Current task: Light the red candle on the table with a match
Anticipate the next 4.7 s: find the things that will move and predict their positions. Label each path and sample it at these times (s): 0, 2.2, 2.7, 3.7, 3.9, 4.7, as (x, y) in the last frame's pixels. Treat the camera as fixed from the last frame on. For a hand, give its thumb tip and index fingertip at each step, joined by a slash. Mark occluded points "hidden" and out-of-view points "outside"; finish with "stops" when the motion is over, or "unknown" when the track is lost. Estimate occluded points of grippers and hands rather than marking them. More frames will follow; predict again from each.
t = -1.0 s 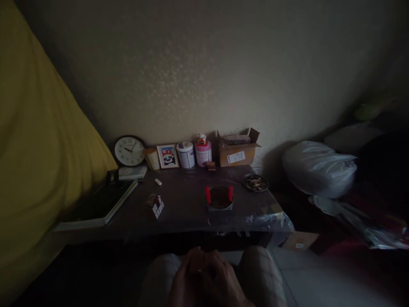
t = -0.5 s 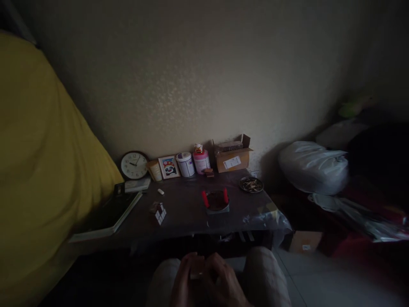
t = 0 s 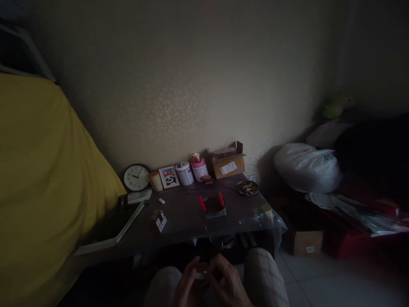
small matchbox: (202, 269) (210, 242) (206, 242) (197, 245) (196, 246) (192, 241)
wooden matchstick: hidden hidden hidden (203, 240) (201, 246) (220, 215)
left hand: (192, 267)/(198, 259) (205, 247)/(205, 245) (200, 243)/(204, 241) (192, 248)/(194, 244) (192, 248)/(193, 244) (187, 242)/(190, 241)
right hand: (207, 271)/(210, 277) (221, 236)/(219, 242) (214, 243)/(213, 243) (208, 244)/(206, 242) (206, 247)/(202, 246) (228, 218)/(224, 216)

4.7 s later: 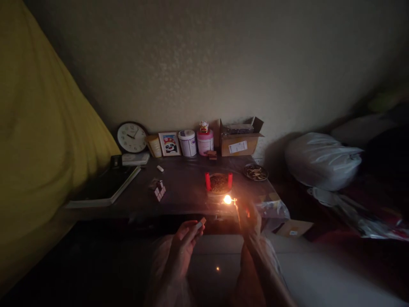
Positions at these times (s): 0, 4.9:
wooden matchstick: (232, 200) (275, 165)
right hand: (241, 207)/(236, 202) (285, 167)/(282, 172)

